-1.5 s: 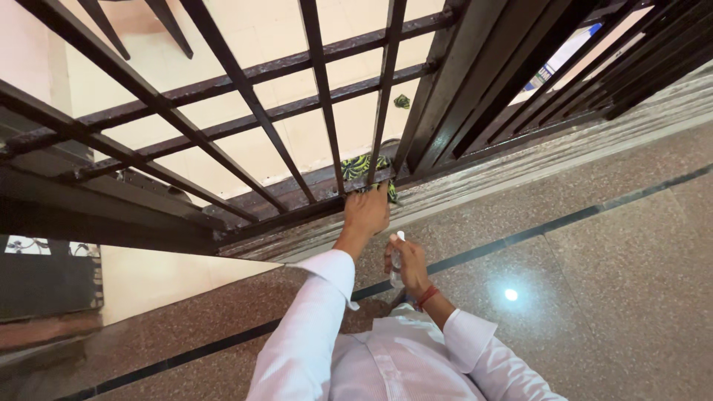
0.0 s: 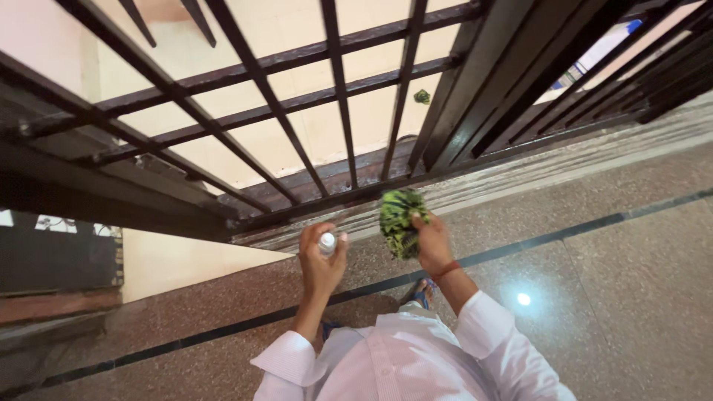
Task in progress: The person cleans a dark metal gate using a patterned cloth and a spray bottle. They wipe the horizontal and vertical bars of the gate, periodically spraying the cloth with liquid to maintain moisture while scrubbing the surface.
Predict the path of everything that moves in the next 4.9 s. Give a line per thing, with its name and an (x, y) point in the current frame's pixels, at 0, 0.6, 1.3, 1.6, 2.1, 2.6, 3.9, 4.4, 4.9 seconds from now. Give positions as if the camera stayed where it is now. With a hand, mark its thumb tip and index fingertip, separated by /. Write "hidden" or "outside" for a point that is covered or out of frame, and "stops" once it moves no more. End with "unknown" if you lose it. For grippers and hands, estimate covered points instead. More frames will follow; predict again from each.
green and black patterned cloth: (401, 221) (417, 181) (412, 175) (419, 171) (417, 171) (375, 200) (365, 185) (365, 184) (379, 175)
small clear spray bottle: (326, 244) (321, 248) (318, 228) (314, 227) (315, 224) (318, 227) (344, 232) (420, 230) (416, 274)
left hand: (344, 237)/(333, 228) (344, 238)/(326, 226) (336, 223)/(317, 212) (335, 223)/(317, 210) (337, 224)/(319, 213) (337, 226)/(321, 214) (368, 225)/(349, 212) (391, 224)/(376, 197) (408, 199)/(393, 160)
right hand: (412, 210)/(408, 201) (410, 202)/(417, 172) (406, 198)/(412, 166) (418, 195)/(414, 165) (418, 192)/(415, 165) (380, 220)/(371, 198) (380, 231)/(365, 197) (416, 242)/(421, 220) (412, 282)/(405, 266)

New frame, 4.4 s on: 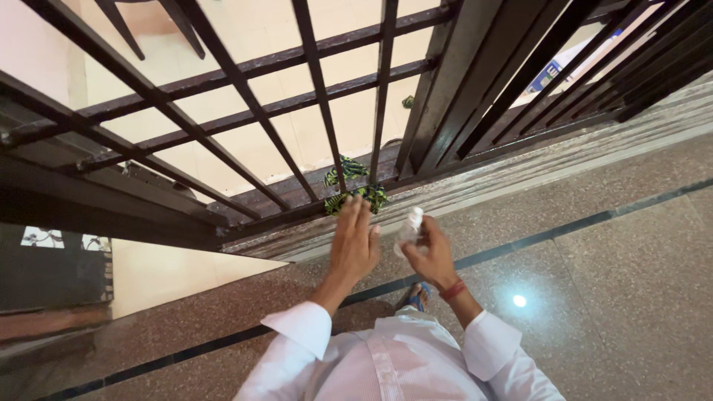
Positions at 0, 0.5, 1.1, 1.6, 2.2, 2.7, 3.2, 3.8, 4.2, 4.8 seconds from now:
green and black patterned cloth: (353, 187) (367, 178) (289, 229) (270, 231) (302, 268) (286, 320) (294, 287) (256, 257) (273, 196) (303, 188)
small clear spray bottle: (409, 232) (406, 276) (393, 222) (403, 223) (383, 224) (334, 234) (372, 272) (385, 273) (389, 277) (392, 274)
left hand: (380, 226)/(365, 199) (396, 201)/(380, 163) (282, 241)/(291, 213) (270, 236)/(267, 219) (284, 272)/(283, 260) (270, 313)/(282, 300) (288, 268)/(283, 274) (277, 251)/(269, 247) (301, 216)/(276, 205) (353, 213)/(313, 183)
right hand: (406, 243)/(409, 221) (402, 284)/(394, 268) (404, 186)/(387, 214) (424, 194)/(406, 210) (393, 201)/(382, 221) (335, 212)/(334, 236) (368, 238)/(365, 266) (386, 239)/(378, 268) (387, 240)/(380, 268) (394, 238)/(384, 267)

